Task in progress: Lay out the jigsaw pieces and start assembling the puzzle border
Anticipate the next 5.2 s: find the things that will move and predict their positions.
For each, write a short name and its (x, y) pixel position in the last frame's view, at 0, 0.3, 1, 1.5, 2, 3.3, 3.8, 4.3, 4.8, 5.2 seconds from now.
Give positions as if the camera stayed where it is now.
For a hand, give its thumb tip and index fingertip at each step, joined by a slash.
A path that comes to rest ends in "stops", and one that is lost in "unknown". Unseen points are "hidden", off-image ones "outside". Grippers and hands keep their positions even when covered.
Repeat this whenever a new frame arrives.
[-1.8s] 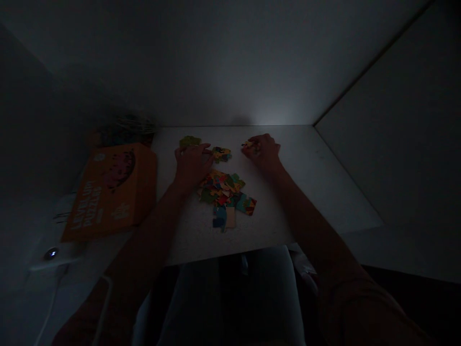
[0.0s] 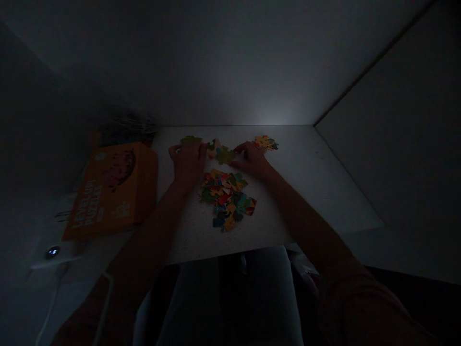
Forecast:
stack of green-backed puzzle pieces: (191, 142) (191, 142) (192, 142) (190, 142) (189, 143) (203, 153) (206, 153) (207, 152) (203, 147) (200, 147)
olive green-backed puzzle piece: (225, 155) (231, 151) (235, 160) (235, 160) (235, 160) hidden hidden hidden hidden hidden
yellow and dark blue puzzle piece: (227, 222) (227, 222) (227, 222) (234, 220) (262, 146) hidden hidden hidden hidden hidden
left hand: (203, 146)/(206, 150) (200, 141)/(204, 147) (203, 138)/(206, 147) (202, 137)/(205, 146) (204, 140)/(209, 150) (207, 156)/(202, 148) (211, 161)/(199, 149) (213, 157)/(204, 145) (213, 148)/(203, 140) (208, 141)/(198, 140)
right hand: (229, 164)/(234, 153) (235, 153)/(240, 147) (236, 183)/(239, 174) (241, 223)/(242, 208) (255, 155)/(261, 144) (247, 156)/(244, 150) (244, 157)/(240, 152) (238, 159)/(235, 154) (233, 151)/(239, 159) (236, 154)/(233, 151)

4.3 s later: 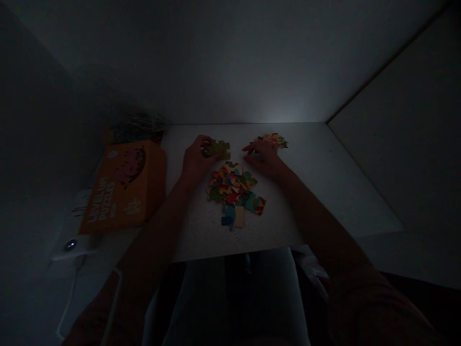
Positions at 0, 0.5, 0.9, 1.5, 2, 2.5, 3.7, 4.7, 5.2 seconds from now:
stack of green-backed puzzle pieces: (215, 150) (212, 145) (208, 145) (218, 150) (207, 141) (212, 149) (220, 148) hidden hidden
light blue and yellow puzzle piece: hidden hidden hidden hidden hidden hidden (256, 143) (262, 143) (282, 144)
left hand: (220, 155)/(212, 143) (222, 146)/(211, 138) (216, 139)/(206, 138) (225, 144)/(224, 143) (212, 134)/(204, 131) (223, 143)/(216, 145) (218, 139)/(214, 142) (257, 190)/(255, 176) (249, 185)/(244, 160)
right hand: (246, 158)/(243, 153) (242, 149)/(247, 157) (244, 152)/(241, 149) (232, 162)/(237, 163) (242, 156)/(239, 152) (237, 154)/(240, 155) (263, 145)/(261, 142) (257, 147)/(258, 138) (264, 139)/(277, 129)

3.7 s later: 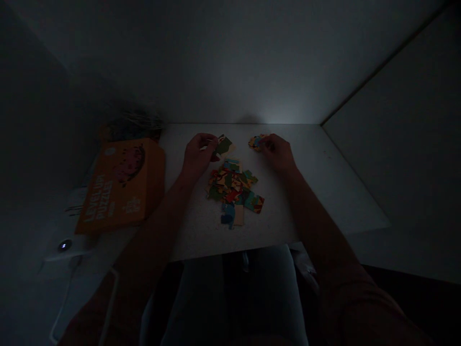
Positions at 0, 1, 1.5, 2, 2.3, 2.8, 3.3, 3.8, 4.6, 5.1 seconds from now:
light blue and yellow puzzle piece: (257, 142) (263, 142) (281, 145) (302, 147) (316, 149) stops
left hand: (218, 139)/(213, 141) (256, 189)/(253, 176) (247, 185)/(242, 160) (247, 181)/(239, 160) (247, 175)/(237, 155) (243, 176)/(235, 158) (212, 153)/(193, 142) (226, 164)/(217, 148) (223, 160)/(209, 145) (224, 167)/(214, 151)
right hand: (261, 145)/(260, 142) (256, 147)/(256, 139) (263, 140)/(274, 129) (268, 140)/(270, 135) (259, 145)/(257, 138) (250, 148)/(251, 135) (249, 150)/(247, 141) (240, 156)/(236, 149) (236, 157)/(230, 153) (239, 158)/(234, 147)

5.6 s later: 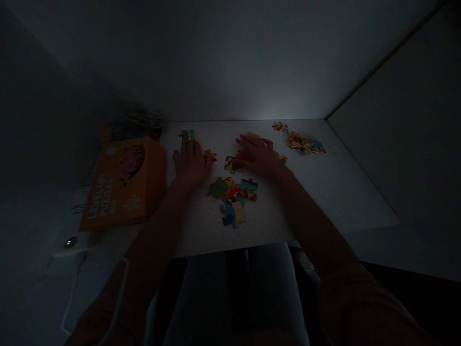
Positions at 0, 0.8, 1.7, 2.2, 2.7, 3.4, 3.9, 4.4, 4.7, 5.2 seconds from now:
blue and cream puzzle piece: (233, 212) (233, 212) (228, 226) hidden hidden hidden hidden hidden hidden hidden
dark green puzzle piece: (218, 187) (218, 187) (198, 198) (188, 204) (181, 201) (187, 196) (186, 195) (188, 195) (188, 193) (189, 191)
left hand: (212, 155)/(199, 142) (215, 150)/(190, 135) (220, 201)/(204, 181) (236, 219)/(236, 196) (230, 211)/(215, 186) (231, 211)/(220, 184) (226, 207)/(213, 182) (223, 207)/(215, 183) (223, 206)/(217, 183) (224, 205)/(208, 181)
right hand: (235, 159)/(234, 141) (239, 149)/(236, 140) (252, 207)/(251, 182) (251, 205)/(249, 187) (258, 193)/(261, 178) (251, 198)/(252, 184) (252, 199)/(254, 186) (254, 201)/(257, 186) (254, 196)/(259, 182) (253, 196)/(256, 180)

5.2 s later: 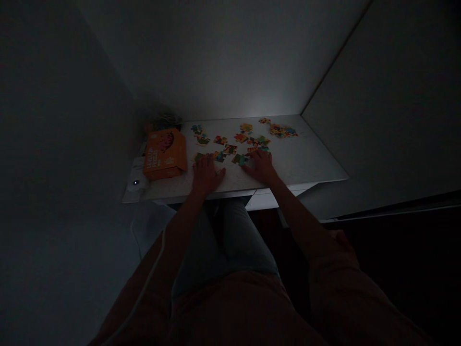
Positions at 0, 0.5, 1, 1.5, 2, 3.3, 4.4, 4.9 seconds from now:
blue and cream puzzle piece: hidden (220, 169) (221, 168) (218, 171) (214, 166) (218, 147) stops
left hand: (222, 168)/(211, 155) (220, 172)/(207, 155) (216, 180)/(210, 166) (218, 181)/(214, 168) (220, 179)/(211, 165) (220, 163)/(207, 151) (218, 163)/(210, 152) (218, 163)/(206, 151)
right hand: (242, 165)/(245, 156) (242, 165)/(246, 156) (241, 167)/(241, 157) (240, 172)/(238, 163) (252, 158)/(253, 148) (263, 157)/(268, 148) (251, 152)/(253, 141) (258, 156)/(259, 149)

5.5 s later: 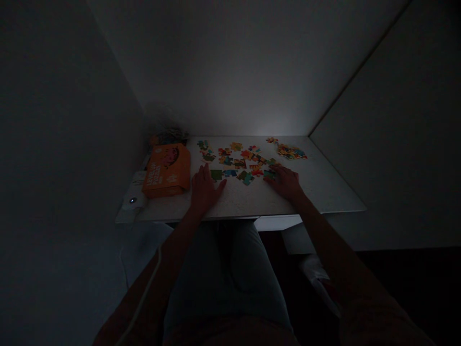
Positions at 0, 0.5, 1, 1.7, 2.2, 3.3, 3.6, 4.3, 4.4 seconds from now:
green and turquoise puzzle piece: (246, 178) (246, 178) (246, 178) (246, 178) (246, 178) (243, 180) (234, 190) (230, 192) (230, 191)
left hand: (223, 180)/(208, 165) (217, 176)/(206, 164) (219, 181)/(210, 170) (219, 156)/(211, 151) (221, 188)/(217, 173) (247, 199)/(246, 186) (236, 204)/(232, 186) (232, 200)/(227, 189) (231, 199)/(227, 189)

